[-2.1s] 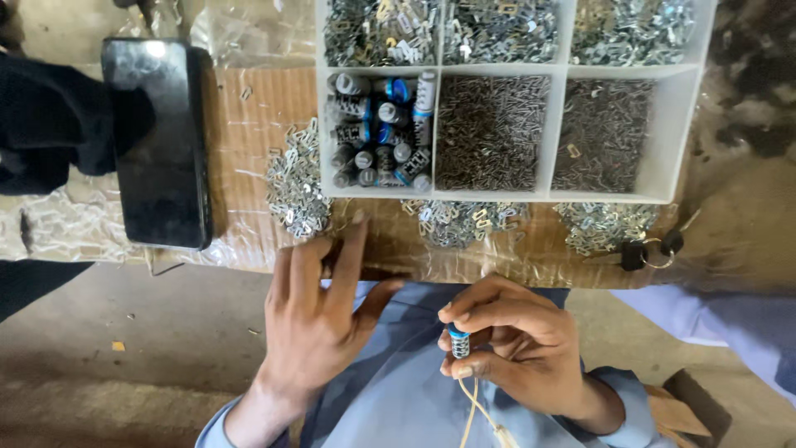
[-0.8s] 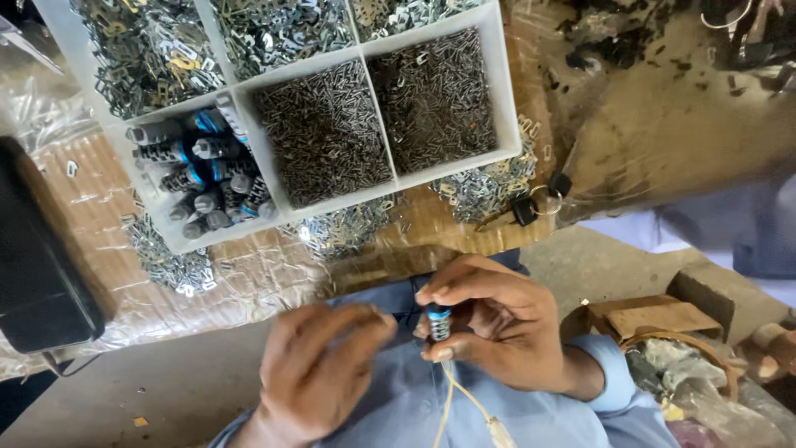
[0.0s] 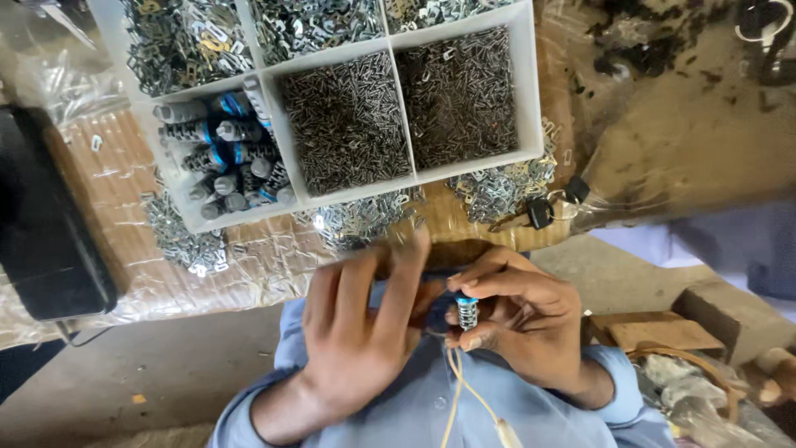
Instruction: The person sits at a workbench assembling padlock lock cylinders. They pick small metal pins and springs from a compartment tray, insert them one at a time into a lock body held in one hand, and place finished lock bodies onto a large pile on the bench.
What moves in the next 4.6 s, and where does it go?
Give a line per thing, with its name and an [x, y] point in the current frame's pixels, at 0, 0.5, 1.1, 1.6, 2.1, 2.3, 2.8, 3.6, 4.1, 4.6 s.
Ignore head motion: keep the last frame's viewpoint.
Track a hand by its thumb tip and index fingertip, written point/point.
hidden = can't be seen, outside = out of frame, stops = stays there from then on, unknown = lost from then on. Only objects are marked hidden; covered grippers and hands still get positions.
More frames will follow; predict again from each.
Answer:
grey lock cylinder with blue cap: [468, 312] [444, 310] [434, 302] [408, 323] [399, 329] [419, 320] [438, 334] [493, 318] [484, 307] [432, 300]
left hand: [410, 291]/[412, 256] [339, 298]/[338, 284] [413, 331]/[412, 312] [382, 353]/[375, 344] [308, 317]/[298, 296] [333, 327]/[339, 319] [429, 348]/[430, 316] [424, 278]/[427, 256] [414, 307]/[417, 295] [408, 328]/[402, 317]
right hand: [461, 339]/[462, 291] [443, 336]/[444, 287] [437, 328]/[433, 282] [417, 350]/[401, 308] [407, 348]/[395, 307] [425, 342]/[421, 296] [450, 364]/[439, 323] [486, 336]/[495, 295] [476, 334]/[490, 282] [432, 333]/[434, 284]

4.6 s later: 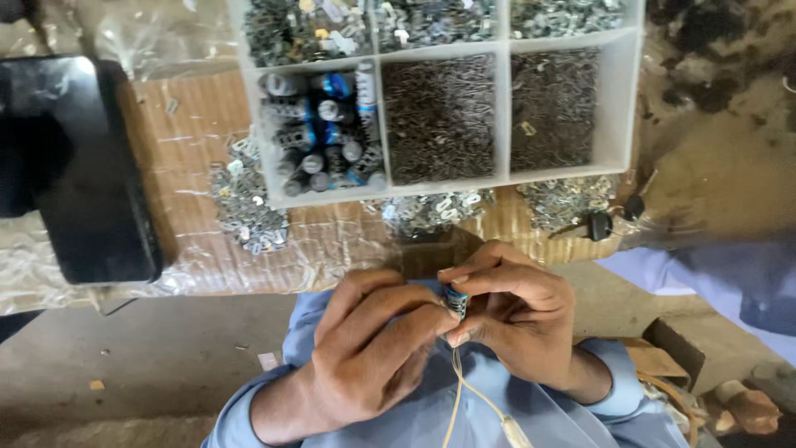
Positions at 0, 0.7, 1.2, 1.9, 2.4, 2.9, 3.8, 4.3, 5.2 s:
grey lock cylinder with blue cap: [456, 304] [446, 323] [446, 302] [515, 274] [565, 253] [438, 339] hidden hidden hidden
black-headed keys on a ring: [614, 219] [614, 219] [614, 219] [614, 219] [405, 271] [372, 371] hidden hidden hidden
grey lock cylinder with blue cap: hidden hidden hidden hidden hidden hidden [521, 41] [494, 91] [482, 108]
left hand: [439, 328]/[438, 316] [368, 278]/[353, 249] [421, 331]/[420, 314] [478, 328]/[490, 298] [448, 279]/[431, 250] [404, 359]/[410, 350] [420, 145]/[415, 128] [430, 139]/[432, 118] [450, 145]/[437, 125]
right hand: [454, 336]/[461, 288] [451, 344]/[443, 301] [444, 330]/[450, 282] [496, 359]/[503, 327] [579, 257]/[592, 241] [441, 341]/[437, 308] [530, 60]/[523, 10] [503, 107]/[504, 57] [492, 130]/[504, 71]

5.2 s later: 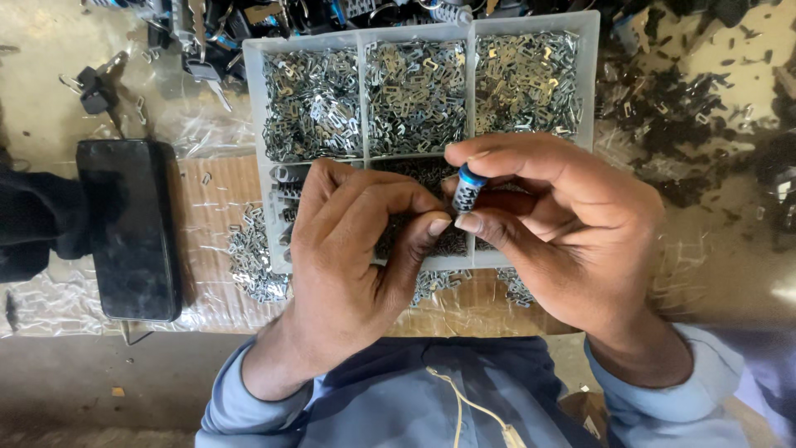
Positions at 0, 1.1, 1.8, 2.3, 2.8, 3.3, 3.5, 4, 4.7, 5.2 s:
grey lock cylinder with blue cap: [466, 190] [463, 191] [466, 187] [465, 186] [467, 181] [466, 180] [465, 182] [456, 198] [409, 185] [401, 154]
left hand: [439, 219]/[425, 203] [421, 195]/[404, 183] [435, 208]/[429, 194] [428, 201]/[431, 183] [428, 211]/[431, 193] [434, 212]/[430, 196] [430, 209]/[426, 195] [430, 213]/[419, 198] [393, 200]/[391, 187] [389, 172]/[390, 151]
right hand: [476, 209]/[486, 163] [465, 206]/[477, 159] [467, 204]/[481, 151] [469, 202]/[485, 150] [471, 202]/[483, 150] [471, 199]/[484, 147] [470, 204]/[483, 152] [461, 213]/[471, 163] [414, 209]/[417, 157] [406, 181]/[402, 130]

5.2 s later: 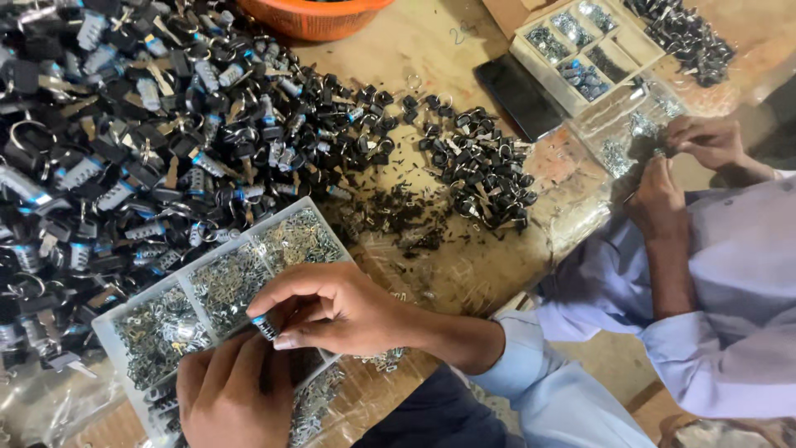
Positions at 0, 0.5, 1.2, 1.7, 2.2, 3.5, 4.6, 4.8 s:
grey lock cylinder with blue cap: [265, 326] [263, 337] [293, 314] [315, 319] [315, 325] [314, 311] [310, 329] [313, 322]
left hand: [274, 346]/[265, 330] [273, 352]/[263, 335] [292, 349]/[284, 334] [292, 339]/[277, 330] [295, 338]/[277, 337] [303, 347]/[287, 333] [290, 348]/[263, 339] [306, 350]/[295, 334]
right hand: [281, 343]/[255, 310] [278, 353]/[252, 325] [306, 329]/[280, 297] [327, 329]/[308, 300] [331, 327]/[314, 303] [328, 326]/[312, 289] [322, 338]/[305, 303] [324, 333]/[309, 298]

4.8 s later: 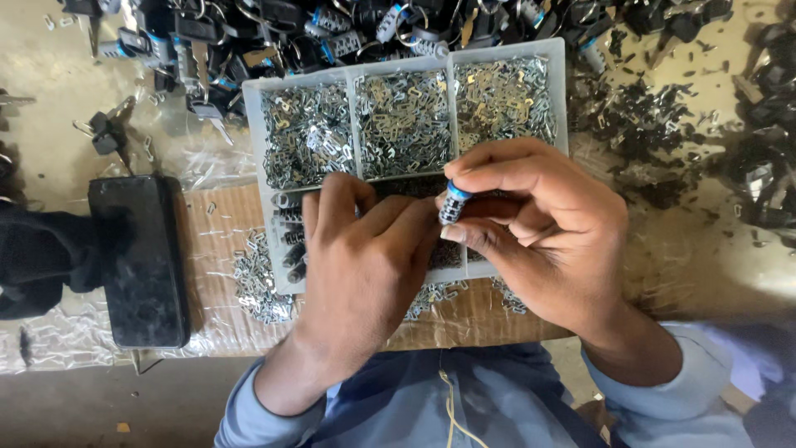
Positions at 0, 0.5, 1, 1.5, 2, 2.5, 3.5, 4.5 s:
grey lock cylinder with blue cap: [453, 205] [445, 232] [444, 231] [462, 186] [454, 207] [445, 237] [447, 221] [440, 233]
left hand: [425, 225]/[426, 205] [420, 240]/[393, 222] [428, 239]/[390, 234] [431, 223]/[430, 205] [423, 232]/[410, 215] [419, 243]/[394, 230] [419, 231]/[402, 219] [421, 242]/[400, 228]
right hand: [456, 223]/[464, 178] [447, 257]/[462, 209] [443, 247]/[453, 213] [464, 213]/[469, 159] [458, 226]/[466, 179] [438, 258]/[457, 220] [458, 230]/[458, 197] [447, 236]/[452, 205]

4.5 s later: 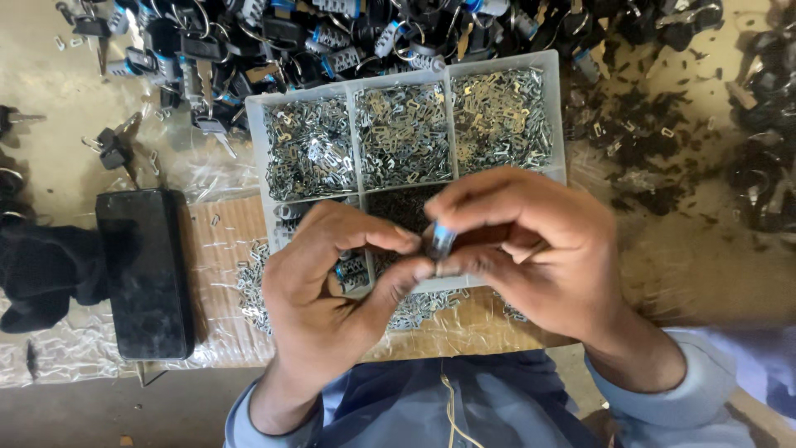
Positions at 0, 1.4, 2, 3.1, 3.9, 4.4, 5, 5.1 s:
grey lock cylinder with blue cap: [440, 241] [481, 338] [523, 328] [510, 354] [643, 296] [603, 348] [439, 402] [428, 403]
black-headed keys on a ring: hidden hidden [789, 144] hidden [602, 304] [570, 313] stops
left hand: [422, 250]/[400, 237] [723, 61]/[764, 39] [737, 118]/[733, 109] [658, 88]/[655, 74] [518, 323]/[533, 308] [397, 370]/[413, 352] [350, 346]/[323, 313] [366, 331]/[317, 292]
right hand: [448, 245]/[452, 214] [492, 351]/[489, 330] [518, 347]/[531, 319] [500, 376]/[516, 345] [621, 321]/[669, 291] [584, 372]/[620, 335] [442, 426]/[433, 383] [433, 429]/[426, 388]

